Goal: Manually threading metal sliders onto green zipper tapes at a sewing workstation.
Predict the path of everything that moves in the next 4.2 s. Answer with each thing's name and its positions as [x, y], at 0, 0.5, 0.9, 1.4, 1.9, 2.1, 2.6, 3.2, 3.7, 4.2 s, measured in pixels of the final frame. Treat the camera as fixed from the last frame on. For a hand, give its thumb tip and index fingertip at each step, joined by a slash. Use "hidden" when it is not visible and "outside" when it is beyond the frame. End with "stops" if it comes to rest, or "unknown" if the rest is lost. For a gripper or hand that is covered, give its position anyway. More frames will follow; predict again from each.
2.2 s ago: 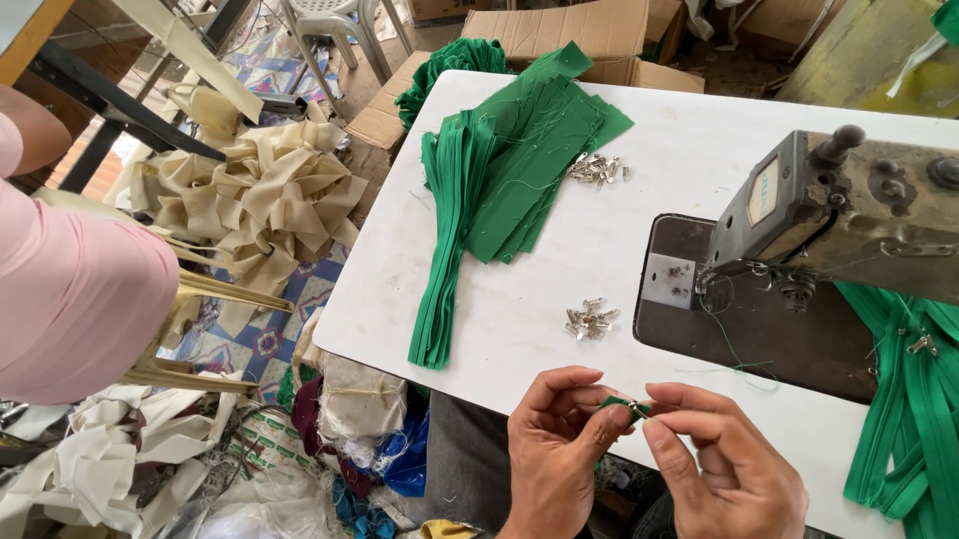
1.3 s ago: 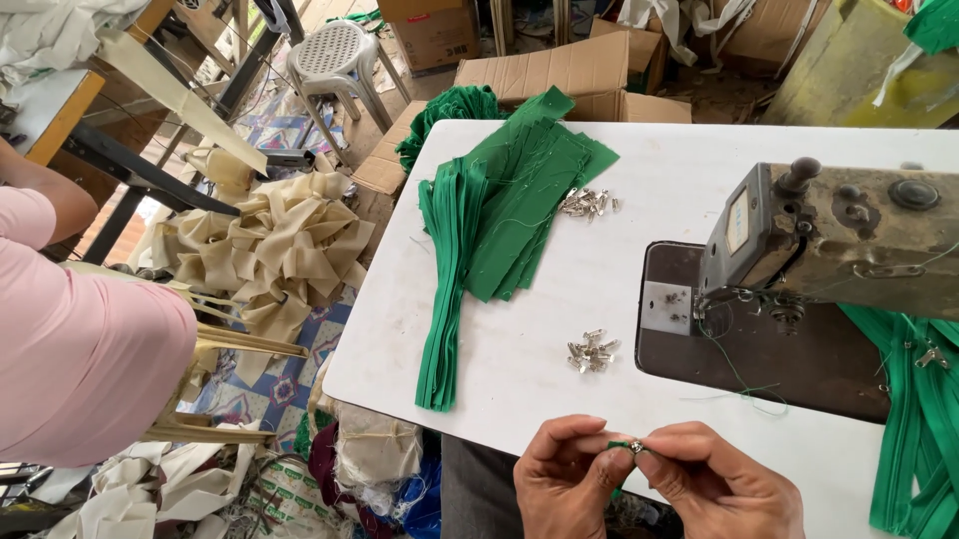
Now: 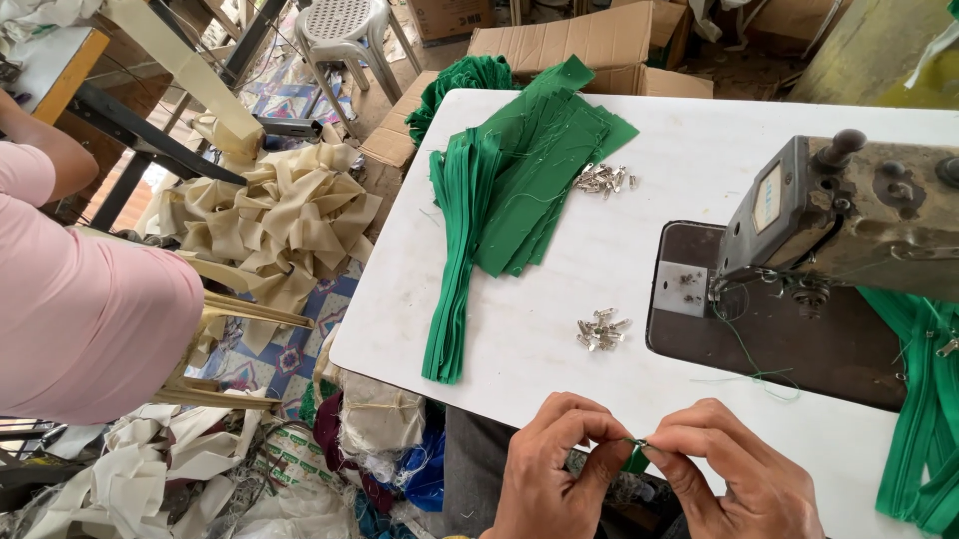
green zipper tape: [635, 461] [630, 472] [636, 483] [655, 482] [640, 487] [639, 484] [640, 494] [643, 499] [657, 489] [670, 469]
metal zipper slider: [640, 443] [638, 443] [640, 448] [657, 453] [653, 465] [652, 469] [648, 479] [658, 488] [668, 490] [665, 465]
left hand: [626, 437]/[626, 438] [629, 438]/[627, 441] [636, 447]/[634, 444] [655, 453]/[649, 450] [645, 461]/[641, 460] [636, 459]/[637, 460] [638, 464]/[639, 470] [645, 474]/[644, 474] [663, 474]/[662, 469] [670, 467]/[671, 459]
right hand: [651, 444]/[649, 446] [648, 447]/[651, 451] [653, 454]/[650, 454] [658, 461]/[665, 463] [650, 470]/[650, 475] [658, 466]/[631, 464] [665, 492]/[637, 467] [665, 486]/[648, 478] [664, 469]/[648, 482] [668, 474]/[654, 469]

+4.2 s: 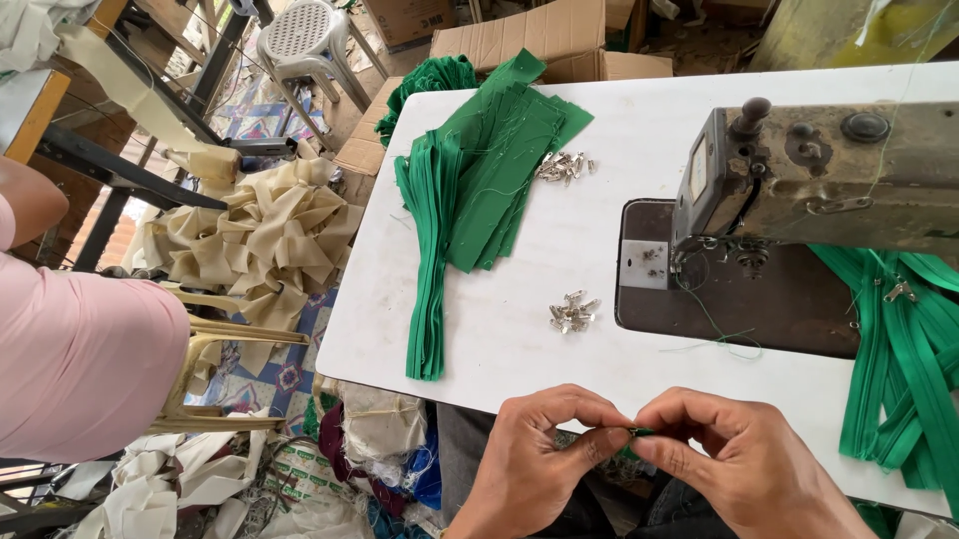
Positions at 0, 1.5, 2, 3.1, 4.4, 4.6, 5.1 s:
green zipper tape: [637, 436] [646, 449] [646, 478] [605, 465] [650, 425] [640, 424] [642, 428]
metal zipper slider: [632, 433] hidden hidden hidden [637, 377] [646, 385] [652, 392]
left hand: [631, 433]/[632, 426] [641, 436]/[618, 375] [651, 435]/[628, 434] [666, 429]/[633, 447] [624, 376]/[589, 369] [636, 382]/[602, 358] [643, 391]/[604, 378]
right hand: [639, 441]/[628, 438] [659, 419]/[659, 440] [665, 429]/[672, 460] [673, 425]/[675, 441] [665, 386]/[651, 380] [661, 385]/[655, 385] [656, 397]/[661, 404]

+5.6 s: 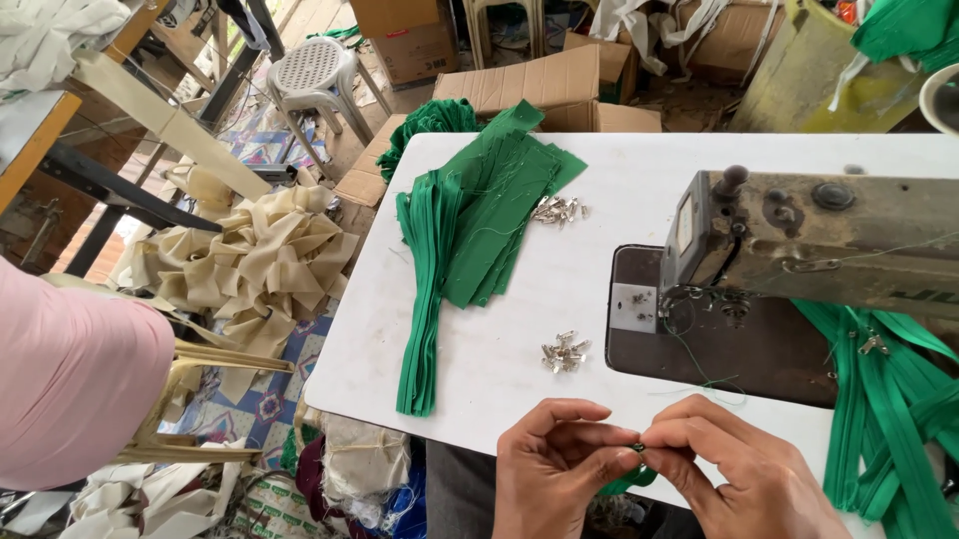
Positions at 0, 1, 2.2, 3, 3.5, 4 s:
green zipper tape: [631, 476] [615, 477] [626, 486] [604, 484] [615, 484] [613, 473]
metal zipper slider: [637, 446] [613, 456] [625, 487] [595, 464] [606, 468] [608, 463]
left hand: [635, 451]/[610, 415] [604, 441]/[588, 403] [613, 463]/[593, 433] [590, 447]/[569, 426] [607, 452]/[580, 433] [606, 448]/[580, 427]
right hand: [648, 449]/[646, 445] [633, 470]/[639, 426] [639, 484]/[659, 453] [616, 476]/[627, 426] [626, 479]/[634, 408] [628, 477]/[637, 409]

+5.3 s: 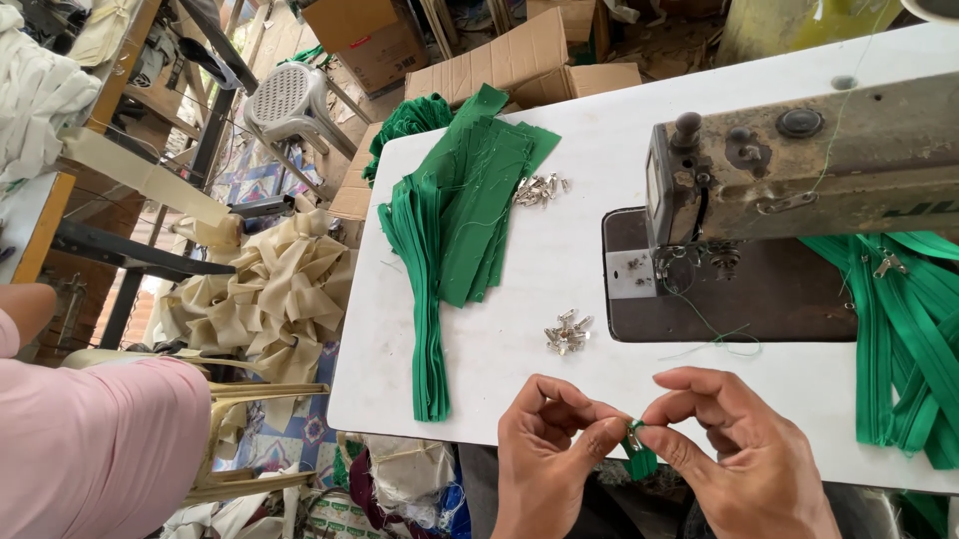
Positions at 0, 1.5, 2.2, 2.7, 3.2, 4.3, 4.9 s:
green zipper tape: [640, 457] [668, 442] [673, 408] [704, 356] [687, 375] [679, 384] [667, 364]
metal zipper slider: [632, 439] hidden [585, 387] [591, 415] [589, 446] [592, 468] hidden
left hand: [622, 418]/[585, 410] [633, 407]/[595, 387] [569, 385]/[540, 372] [583, 419]/[557, 414] [582, 453]/[558, 442] [577, 451]/[592, 469] [553, 462]/[582, 492]
right hand: [649, 434]/[658, 381] [651, 393]/[660, 373] [639, 446]/[631, 364] [604, 446]/[612, 397] [605, 458]/[611, 449] [600, 458]/[595, 452] [603, 466]/[608, 466]

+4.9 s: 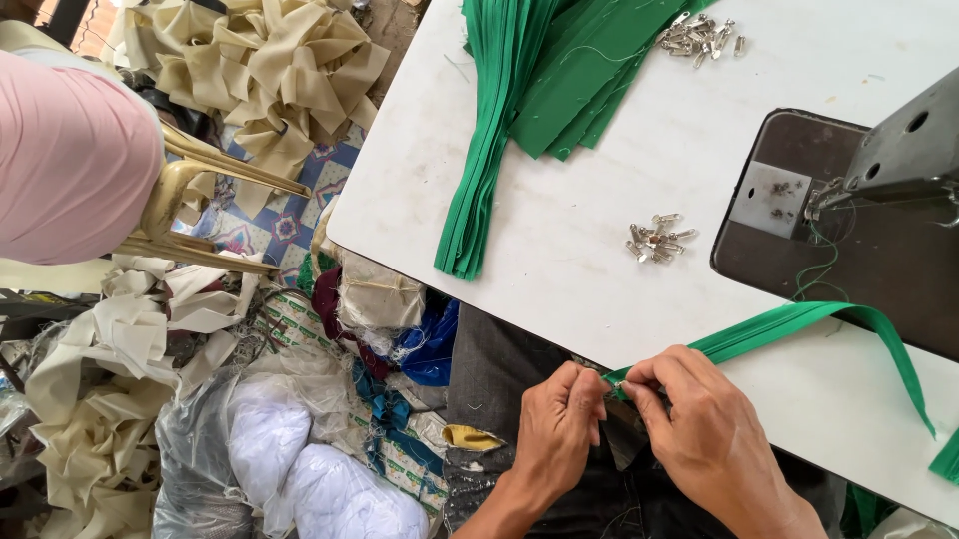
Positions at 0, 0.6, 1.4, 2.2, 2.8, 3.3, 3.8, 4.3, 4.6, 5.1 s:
green zipper tape: [779, 320] [781, 312] [789, 315] [801, 321] [807, 316] [821, 356] [828, 366] [841, 370] [845, 374] [890, 423]
metal zipper slider: hidden hidden hidden hidden hidden [658, 389] [680, 397] [691, 400] hidden hidden
left hand: [596, 373]/[604, 407] [612, 381]/[601, 413] [616, 390]/[613, 420] [616, 384]/[600, 415] [639, 394]/[645, 379] [668, 405]/[660, 366] [683, 409]/[676, 374] [692, 407]/[684, 401] [696, 406]/[693, 396] [714, 423]/[716, 412]
right hand: [634, 390]/[636, 391] [634, 392]/[643, 399] [637, 392]/[644, 398] [641, 393]/[648, 401] [650, 406]/[653, 393] [696, 399]/[694, 380] [701, 407]/[710, 382] [708, 401]/[727, 379] [719, 414]/[732, 378] [729, 401]/[744, 415]

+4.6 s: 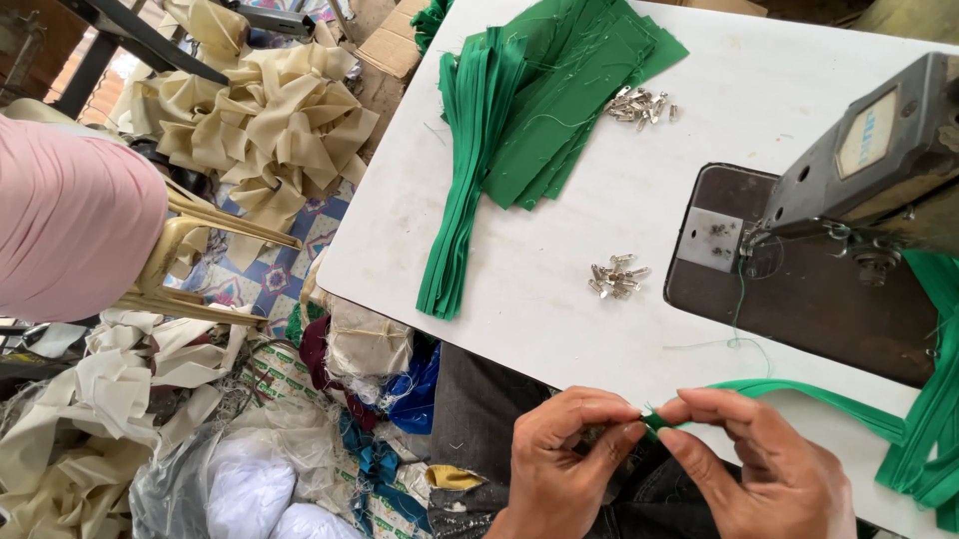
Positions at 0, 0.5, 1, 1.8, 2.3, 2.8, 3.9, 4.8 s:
green zipper tape: [764, 386] [800, 426] [726, 430] hidden hidden [670, 454] [820, 463] [662, 453]
left hand: [643, 422]/[640, 413] [658, 437]/[657, 425] [646, 422]/[637, 404] unknown
right hand: [667, 431]/[677, 397] [674, 418]/[687, 429] [672, 421]/[677, 384] unknown

